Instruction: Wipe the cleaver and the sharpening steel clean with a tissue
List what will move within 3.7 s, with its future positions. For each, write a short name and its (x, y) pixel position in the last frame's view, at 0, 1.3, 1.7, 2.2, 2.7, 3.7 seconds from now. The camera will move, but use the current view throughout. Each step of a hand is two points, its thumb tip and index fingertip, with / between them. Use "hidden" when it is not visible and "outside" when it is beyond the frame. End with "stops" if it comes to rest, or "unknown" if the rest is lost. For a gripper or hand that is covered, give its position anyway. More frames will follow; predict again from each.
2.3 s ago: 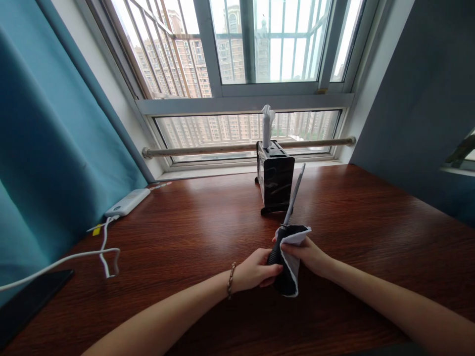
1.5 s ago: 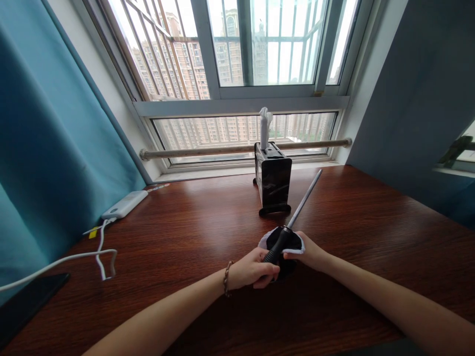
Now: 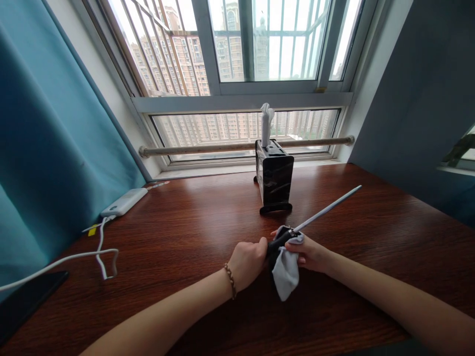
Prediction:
sharpening steel with black handle: (298, 227) (288, 212) (300, 230) (297, 227) (298, 227) (285, 212)
black and white wiping cloth: (286, 261) (286, 237) (286, 247) (292, 253) (286, 244) (293, 224)
left hand: (268, 258)/(266, 256) (280, 255)/(271, 261) (277, 265)/(276, 256) (286, 271)/(280, 276) (273, 263)/(271, 256) (276, 252)/(267, 255)
right hand: (286, 247)/(279, 242) (291, 248)/(278, 227) (286, 260)/(281, 243) (293, 254)/(278, 244) (284, 249)/(283, 238) (298, 216)/(296, 214)

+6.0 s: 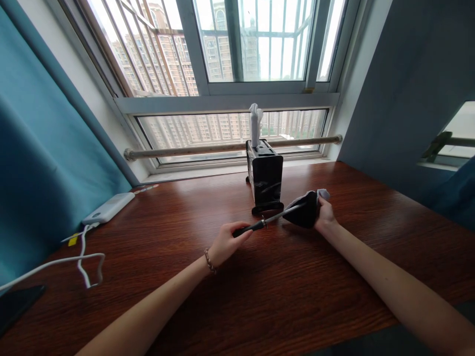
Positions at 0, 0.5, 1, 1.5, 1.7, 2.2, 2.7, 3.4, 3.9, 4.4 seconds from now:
sharpening steel with black handle: (275, 218) (274, 218) (271, 218) (268, 214) (270, 217) (278, 224) (283, 225) (282, 223) (278, 220) (277, 225)
black and white wiping cloth: (306, 209) (308, 209) (306, 209) (296, 207) (285, 216) (278, 228) (279, 234) (277, 232) (284, 220) (280, 227)
left hand: (253, 232)/(254, 232) (250, 228)/(251, 240) (245, 226)/(247, 238) (242, 224)/(244, 236) (245, 226)/(246, 237) (254, 247)/(254, 245) (254, 236)/(256, 250) (263, 246)/(261, 248) (256, 232)/(257, 245) (256, 234)/(254, 248)
right hand: (315, 193)/(309, 197) (317, 192)/(310, 196) (315, 194)/(309, 195) (305, 195)/(299, 192) (295, 203)/(290, 201) (282, 222)/(279, 218) (278, 230)/(276, 223) (280, 228)/(279, 222) (290, 210)/(291, 208) (286, 216)/(286, 212)

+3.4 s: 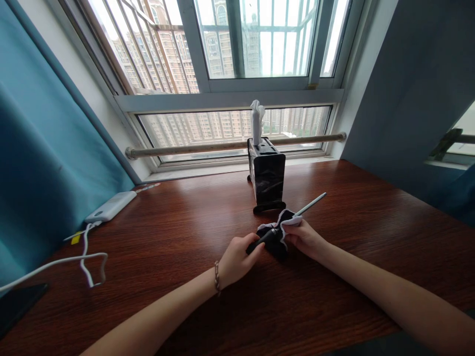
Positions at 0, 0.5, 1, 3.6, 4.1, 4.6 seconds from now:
black and white wiping cloth: (280, 233) (286, 221) (282, 227) (308, 203) (280, 232) (280, 234)
left hand: (265, 247)/(263, 249) (258, 232)/(259, 246) (257, 235)/(256, 249) (260, 255)/(259, 258) (261, 254)/(260, 254) (262, 247)/(263, 251)
right hand: (282, 229)/(281, 223) (293, 210)/(293, 208) (289, 217)/(289, 213) (315, 192)/(318, 191) (282, 225)/(282, 222) (278, 235)/(279, 230)

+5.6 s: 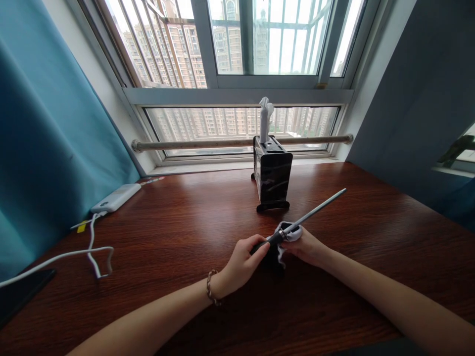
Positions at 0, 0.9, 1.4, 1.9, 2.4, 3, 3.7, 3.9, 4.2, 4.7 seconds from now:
sharpening steel with black handle: (293, 226) (290, 225) (294, 229) (293, 229) (286, 220) (285, 217) (289, 220) (289, 220) (290, 222) (293, 224)
black and white wiping cloth: (283, 242) (282, 239) (284, 241) (284, 244) (288, 247) (293, 211) (292, 229) (288, 222) (283, 218) (284, 219)
left hand: (271, 246)/(270, 252) (270, 243)/(271, 249) (270, 254)/(270, 246) (272, 250)/(271, 250) (265, 236)/(264, 246) (260, 232)/(260, 244) (260, 234)/(261, 247) (260, 234)/(260, 246) stops
right hand: (281, 246)/(278, 234) (284, 242)/(275, 226) (283, 234)/(278, 232) (283, 244)/(279, 238) (289, 235)/(281, 238) (294, 221)/(295, 209) (293, 232)/(285, 218) (290, 228)/(285, 214) (292, 229)/(290, 214) (292, 229)/(291, 215)

